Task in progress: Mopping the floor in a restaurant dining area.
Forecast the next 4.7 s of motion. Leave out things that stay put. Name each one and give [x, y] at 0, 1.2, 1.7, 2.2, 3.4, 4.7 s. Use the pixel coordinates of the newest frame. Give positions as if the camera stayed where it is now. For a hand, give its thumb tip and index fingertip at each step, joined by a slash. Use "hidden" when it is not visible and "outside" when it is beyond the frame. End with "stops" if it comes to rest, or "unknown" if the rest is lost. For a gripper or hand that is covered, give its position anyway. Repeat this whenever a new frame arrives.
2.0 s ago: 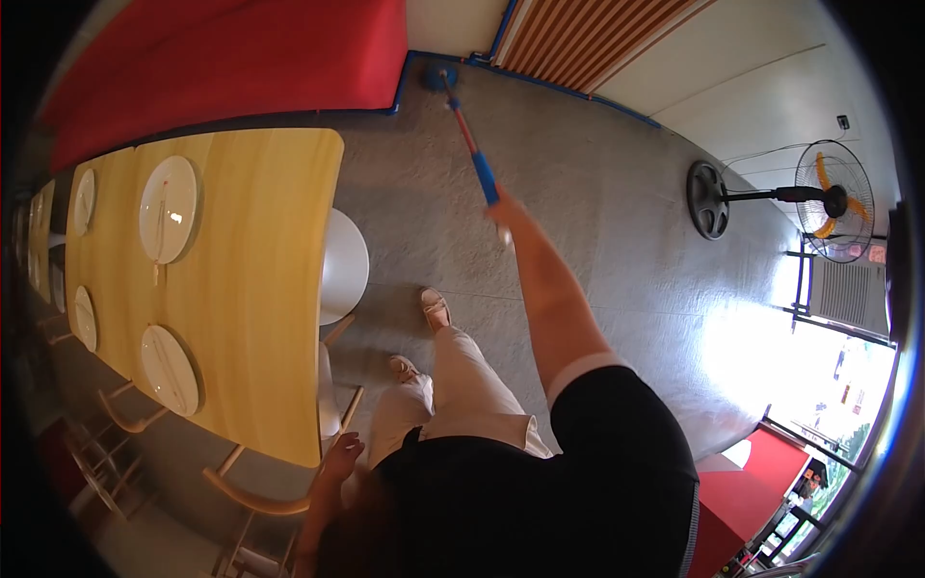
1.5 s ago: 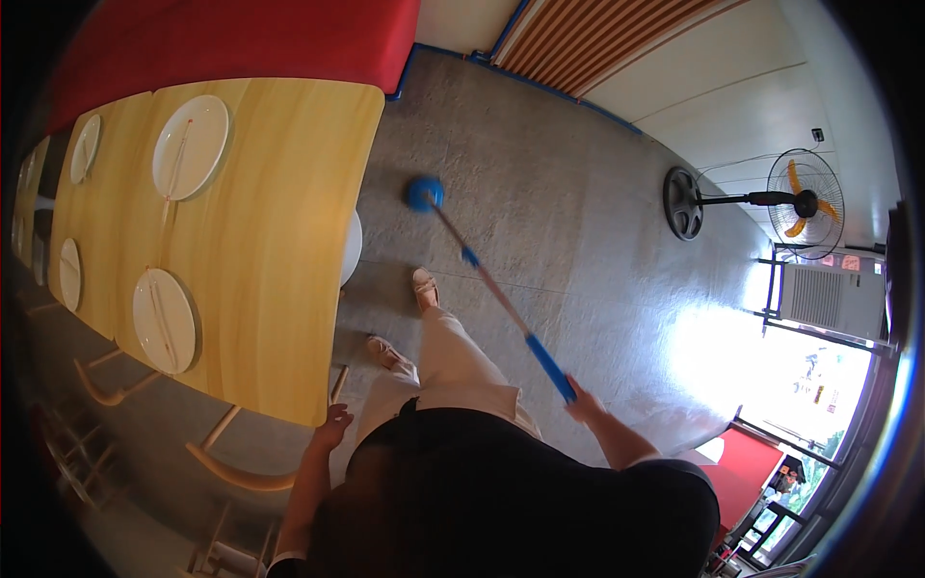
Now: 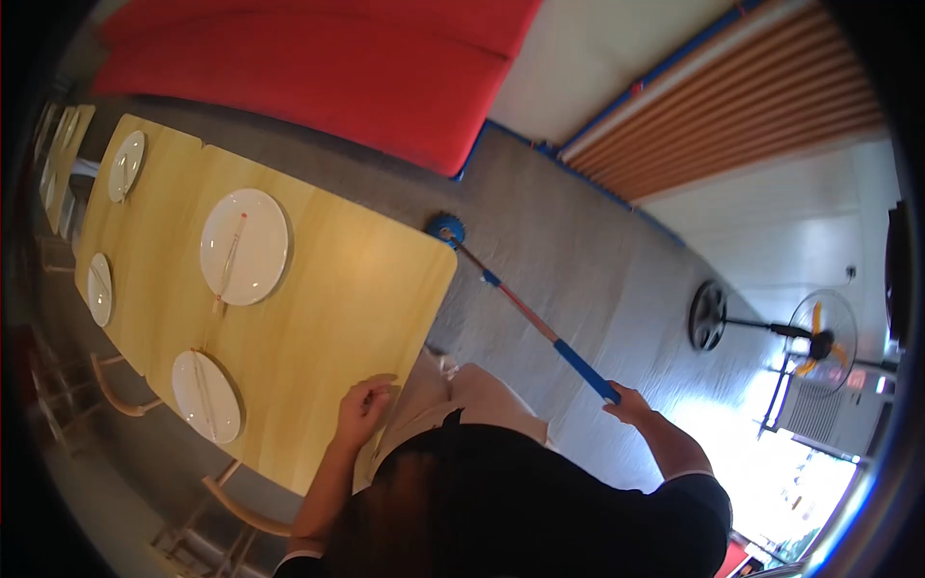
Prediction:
blue spin mop: [509, 295] [351, 171] [351, 200] [490, 221] [446, 218] [528, 332]
left hand: [385, 395]/[386, 384] [395, 384]/[376, 372] [392, 382]/[374, 370] [390, 380]/[373, 367] [395, 381]/[374, 364] [365, 362]/[359, 356]
right hand: [607, 405]/[612, 381] [482, 197]/[467, 174] [477, 208]/[459, 189] [648, 281]/[639, 253] [599, 253]/[595, 232] [628, 456]/[633, 443]

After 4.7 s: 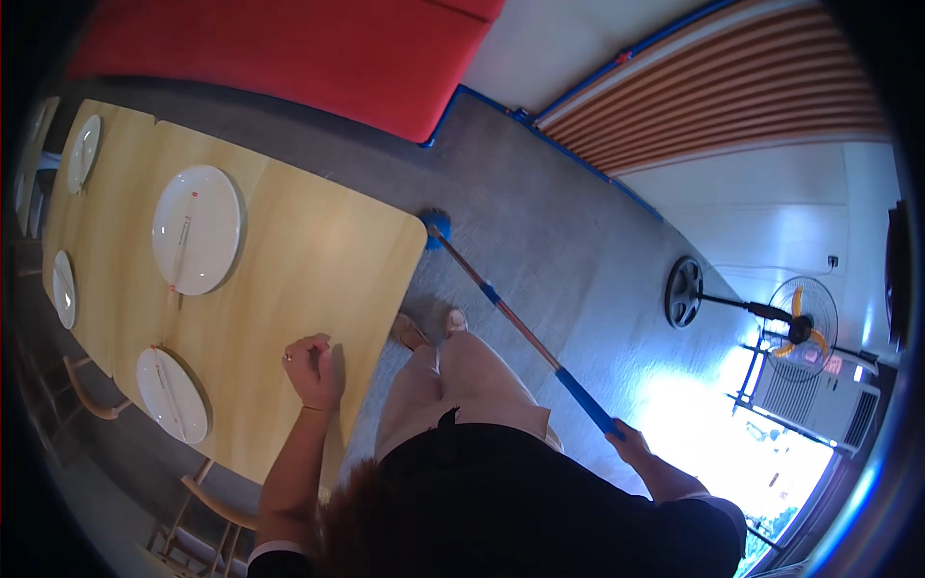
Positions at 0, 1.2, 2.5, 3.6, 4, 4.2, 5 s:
blue spin mop: [503, 308] [464, 400] [522, 243] [580, 290] [523, 425] [493, 468] [600, 348]
left hand: [329, 350]/[323, 344] [301, 308]/[292, 297] [301, 318]/[298, 308] [284, 308]/[282, 299] [278, 297]/[276, 286] [279, 291]/[274, 277] [271, 295]/[265, 283]
right hand: [609, 437]/[614, 423] [516, 504]/[522, 492] [516, 322]/[528, 301] [562, 368]/[577, 356] [497, 545]/[512, 534] outside/[468, 570] [571, 425]/[580, 417]

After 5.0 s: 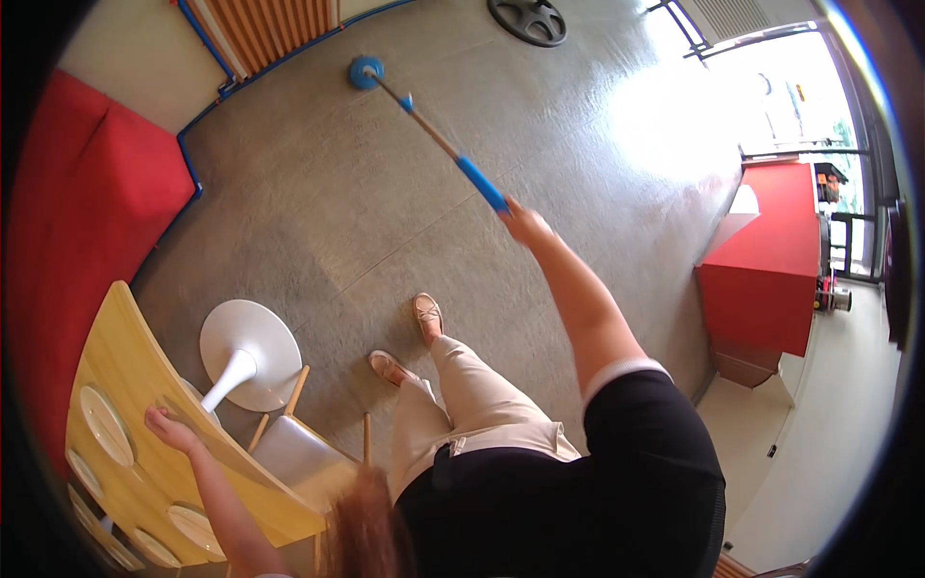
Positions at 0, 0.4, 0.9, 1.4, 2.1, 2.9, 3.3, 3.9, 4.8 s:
blue spin mop: [429, 129] [527, 357] [538, 160] [564, 304] [573, 267] [599, 180] [609, 139] [549, 70] [553, 69]
black pedestal fan with orange blades: [526, 17] [526, 17] [526, 17] [526, 17] [526, 17] [526, 17] [526, 17] outside outside
left hand: [149, 411]/[152, 407] [146, 397]/[144, 395] [243, 388]/[235, 377] [360, 295]/[352, 285] [367, 201]/[358, 199] outside outside outside outside
right hand: [502, 218]/[506, 201] [577, 493]/[585, 480] [538, 261]/[543, 238] [585, 441]/[589, 433] [571, 415]/[570, 421] unknown

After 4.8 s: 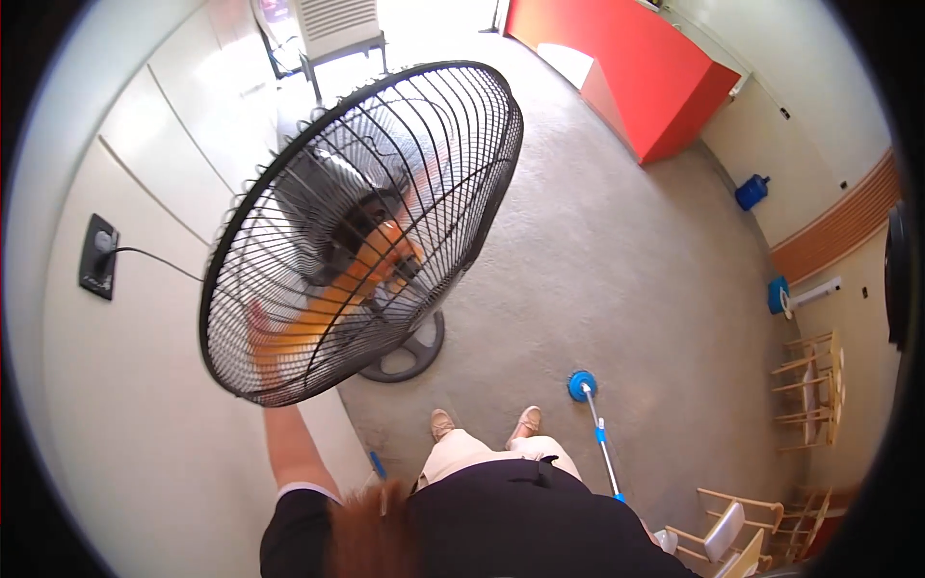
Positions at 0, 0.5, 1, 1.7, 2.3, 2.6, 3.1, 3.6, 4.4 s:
blue spin mop: [601, 439] [603, 445] [591, 470] [596, 458] [594, 462] [596, 459] [607, 459] [614, 457] [612, 467]
black pedestal fan with orange blades: [369, 249] [355, 245] [332, 243] [364, 261] [386, 264] stops
left hand: [277, 297]/[265, 279] [313, 106]/[316, 82] unknown
right hand: [614, 528]/[619, 528] [602, 522]/[606, 522] [562, 544]/[581, 529] [580, 548]/[599, 532] [570, 550]/[590, 533] [584, 548]/[602, 529] [610, 541]/[626, 520] [632, 531]/[644, 505] [593, 551]/[610, 537]

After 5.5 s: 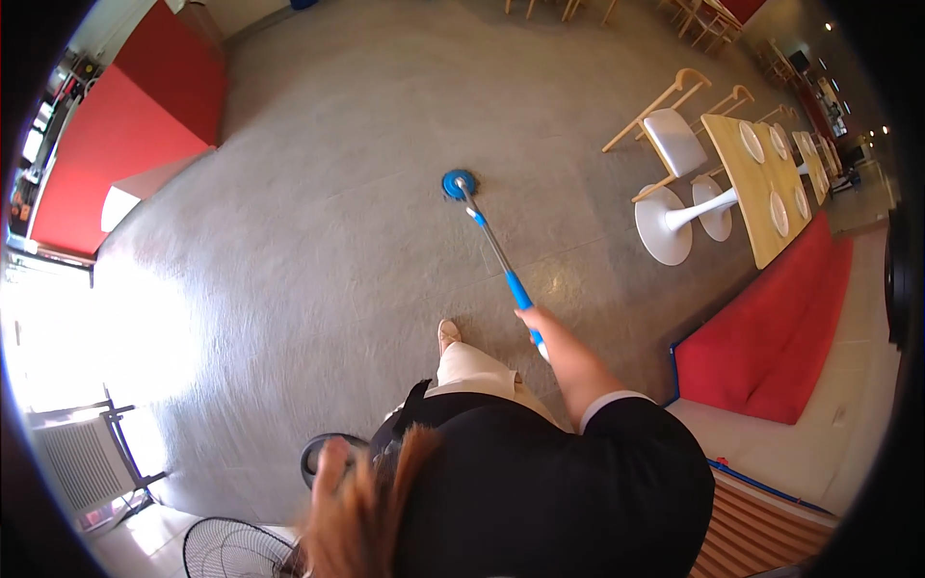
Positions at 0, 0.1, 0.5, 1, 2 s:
blue spin mop: [491, 241] [487, 212] [499, 225] [474, 202] [520, 195]
left hand: [348, 445]/[343, 436] [322, 406]/[320, 402] [322, 372]/[330, 366] [357, 280]/[351, 273] [405, 308]/[404, 312]
right hand: [515, 313]/[525, 316] [510, 275]/[524, 255] [552, 316]/[555, 294] [515, 228]/[513, 214] [595, 267]/[596, 253]

